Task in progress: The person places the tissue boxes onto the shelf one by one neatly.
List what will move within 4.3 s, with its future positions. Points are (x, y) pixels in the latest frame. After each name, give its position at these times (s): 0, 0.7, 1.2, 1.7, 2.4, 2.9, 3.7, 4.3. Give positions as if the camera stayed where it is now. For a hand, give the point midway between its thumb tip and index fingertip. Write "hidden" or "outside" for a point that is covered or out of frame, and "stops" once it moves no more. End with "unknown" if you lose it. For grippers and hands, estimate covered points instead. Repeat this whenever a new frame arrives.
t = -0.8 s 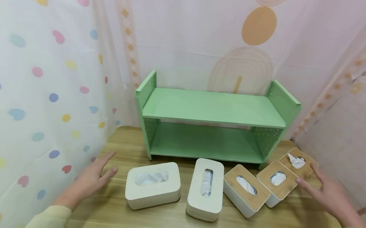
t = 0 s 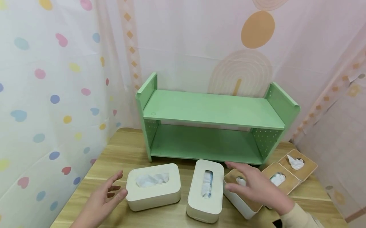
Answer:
cream tissue box: (154, 186) (153, 186) (153, 185) (152, 175) (168, 158) (173, 153) (176, 147) (176, 147)
left hand: (118, 179) (124, 192) (124, 189) (122, 182) (141, 166) (146, 159) (151, 148) (150, 153)
right hand: (216, 172) (167, 176) (164, 173) (165, 167) (179, 152) (183, 148) (187, 146) (190, 155)

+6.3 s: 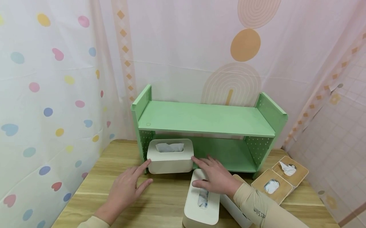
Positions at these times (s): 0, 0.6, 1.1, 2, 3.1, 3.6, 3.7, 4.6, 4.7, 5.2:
left hand: (143, 170) (143, 169) (143, 167) (144, 166) (144, 162) (144, 161) (144, 161) (156, 192) (162, 205) (171, 210)

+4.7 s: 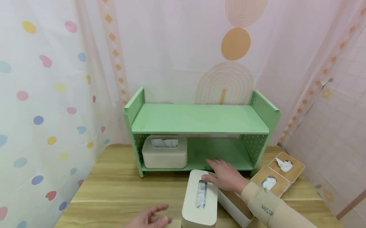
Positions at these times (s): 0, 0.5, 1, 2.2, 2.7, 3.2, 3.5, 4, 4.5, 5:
cream tissue box: (201, 199) (201, 200) (200, 200) (201, 192) (197, 187) (214, 172) (218, 164) (215, 158) stops
left hand: (160, 208) (169, 213) (174, 213) (172, 197) (168, 192) (188, 176) (194, 164) (189, 158) (193, 173) (193, 176)
right hand: (196, 167) (198, 171) (198, 172) (208, 178) (207, 173) (222, 162) (228, 160) (225, 158) (225, 161) (229, 163)

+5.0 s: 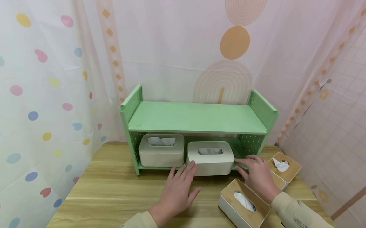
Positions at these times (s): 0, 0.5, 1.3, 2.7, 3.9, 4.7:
cream tissue box: (210, 158) (210, 158) (209, 156) (207, 153) stops
left hand: (190, 175) (189, 176) (190, 176) (187, 167) (186, 166) (194, 178)
right hand: (225, 163) (225, 165) (222, 165) (219, 164) (218, 163) (228, 172)

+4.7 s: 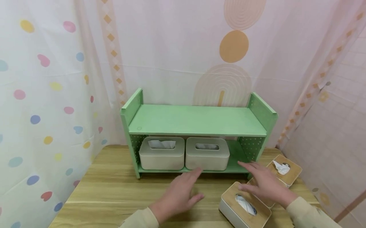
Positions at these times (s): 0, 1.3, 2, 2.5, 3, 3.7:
white tissue box with wooden lid: (245, 207) (211, 198) (182, 196) (183, 196) (182, 195) (180, 190)
left hand: (194, 180) (186, 205) (153, 200) (154, 195) (158, 193) (154, 188)
right hand: (229, 174) (224, 181) (193, 190) (193, 191) (192, 192) (189, 185)

